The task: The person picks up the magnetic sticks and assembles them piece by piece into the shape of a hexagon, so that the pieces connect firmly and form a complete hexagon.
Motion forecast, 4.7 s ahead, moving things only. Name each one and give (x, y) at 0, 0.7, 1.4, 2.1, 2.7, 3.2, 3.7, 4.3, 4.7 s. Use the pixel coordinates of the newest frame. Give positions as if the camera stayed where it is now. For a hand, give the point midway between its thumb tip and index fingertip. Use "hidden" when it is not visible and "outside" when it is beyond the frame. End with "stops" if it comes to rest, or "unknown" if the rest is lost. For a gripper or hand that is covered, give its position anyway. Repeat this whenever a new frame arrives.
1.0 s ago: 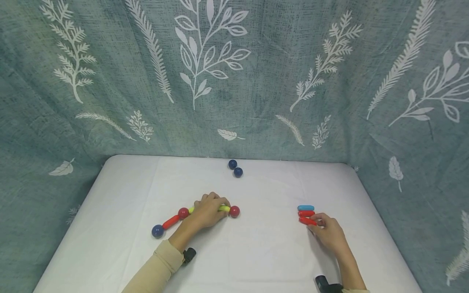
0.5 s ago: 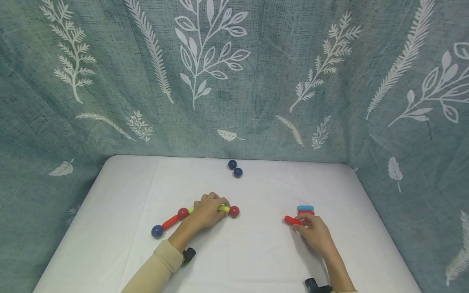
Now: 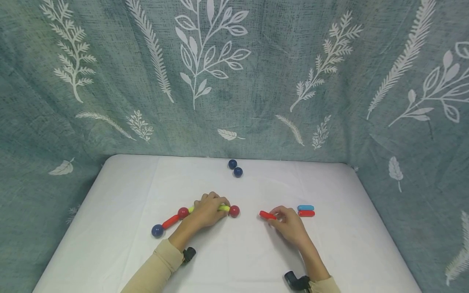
red magnetic stick: (268, 216) (248, 215) (247, 215) (245, 213) (238, 209) stops
right hand: (273, 215) (254, 214) (253, 214) (251, 212) (245, 207) (245, 201) (249, 172) (244, 170) (249, 175)

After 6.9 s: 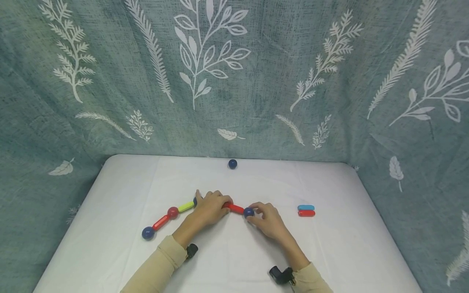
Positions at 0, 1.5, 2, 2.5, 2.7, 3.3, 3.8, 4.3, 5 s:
magnetic stick and ball chain: (194, 203) (198, 201) (195, 201) (190, 209) (189, 215) (188, 217) (188, 219) (190, 229) (185, 228)
red magnetic stick: (237, 209) (236, 206) (234, 203) (230, 205) (228, 207) (228, 209) (228, 209) (228, 208) (218, 208)
dark blue magnetic ball: (248, 212) (249, 209) (247, 204) (242, 204) (240, 206) (241, 207) (240, 206) (241, 206) (231, 207)
left hand: (237, 204) (183, 219) (198, 236) (212, 248) (216, 249) (216, 251) (217, 246) (226, 209) (215, 207)
right hand: (253, 211) (253, 207) (251, 201) (247, 202) (245, 203) (246, 203) (245, 203) (245, 204) (236, 206)

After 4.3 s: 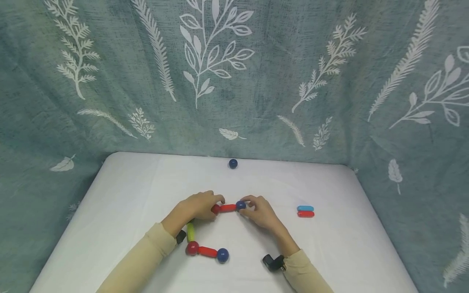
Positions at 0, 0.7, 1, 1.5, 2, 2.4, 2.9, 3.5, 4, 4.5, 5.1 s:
red magnetic stick: (229, 208) (218, 208) stops
dark blue magnetic ball: (241, 206) (231, 207) stops
red magnetic stick: (306, 214) (306, 214) (306, 214) (306, 214) (306, 214) (306, 214) (305, 214) (305, 215) (293, 214) (263, 213) (241, 212)
left hand: (226, 208) (215, 206) (218, 207) (226, 207) stops
right hand: (246, 203) (236, 205) (234, 205) (237, 205) (256, 207) (275, 210) (309, 210) (313, 215) (299, 213) (269, 213) (248, 213)

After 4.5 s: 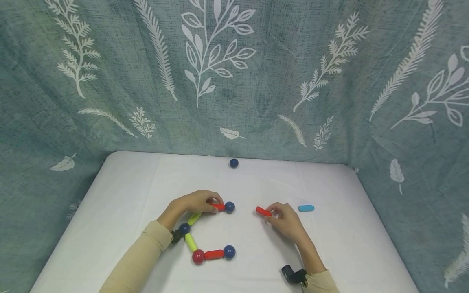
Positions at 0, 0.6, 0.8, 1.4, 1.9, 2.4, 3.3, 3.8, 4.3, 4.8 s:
magnetic stick and ball chain: (185, 229) (185, 228) (184, 228) (186, 228) (187, 240) stops
dark blue magnetic ball: (229, 208) (229, 207) (229, 207) (227, 206) (223, 202) (222, 202) stops
red magnetic stick: (264, 212) (242, 212) (241, 212) (240, 212) (234, 208) stops
dark blue magnetic ball: (234, 163) (234, 163) (234, 163) (234, 163) (234, 163) (234, 163) (234, 163) (235, 163) (247, 178) (251, 208)
right hand: (270, 212) (249, 213) (248, 212) (246, 210) (240, 207) (239, 206) (240, 162) (241, 161) (252, 177) (255, 206)

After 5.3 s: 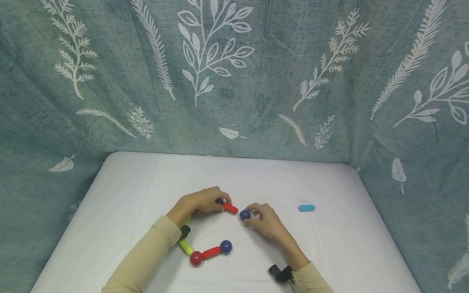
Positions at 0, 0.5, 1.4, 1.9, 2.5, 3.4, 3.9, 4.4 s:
dark blue magnetic ball: (245, 215) (241, 216) (238, 221) stops
light blue magnetic stick: (306, 208) (306, 208) (306, 208) (306, 208) (306, 208) (307, 209) (300, 210) (277, 218)
right hand: (249, 213) (246, 215) (243, 219) (243, 218) (282, 209) (308, 206) (302, 208) (278, 215)

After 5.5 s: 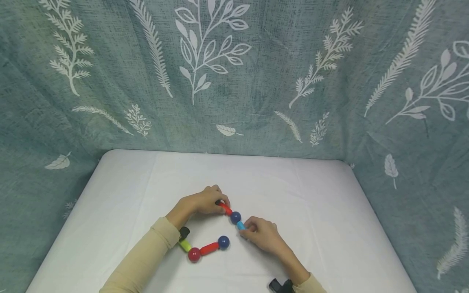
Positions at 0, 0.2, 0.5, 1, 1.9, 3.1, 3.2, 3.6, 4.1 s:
magnetic stick and ball chain: (184, 242) (184, 242) (184, 242) (206, 223) (207, 224) (221, 213) (226, 210) (234, 198) (235, 197)
red magnetic stick: hidden hidden hidden (201, 203) (201, 203) (220, 191) (225, 188) (234, 178) (234, 177)
dark blue magnetic ball: (218, 202) (218, 202) (217, 200) (215, 199) (214, 198) (232, 189) (237, 187) (245, 177) (245, 177)
red magnetic stick: (226, 209) (226, 208) (226, 209) (225, 208) (224, 206) (240, 200) (244, 197) (252, 188) (252, 187)
dark blue magnetic ball: (235, 217) (236, 218) (235, 217) (235, 216) (234, 214) (247, 210) (251, 207) (258, 197) (258, 195)
light blue magnetic stick: (242, 228) (241, 229) (239, 231) (237, 230) (233, 229) (243, 223) (247, 220) (253, 208) (253, 207)
left hand: (232, 208) (233, 208) (232, 202) (222, 244) (229, 244) (203, 209) (207, 204) (217, 192) (220, 190)
right hand: (247, 226) (246, 227) (243, 228) (241, 227) (239, 226) (251, 206) (255, 204) (262, 195) (260, 193)

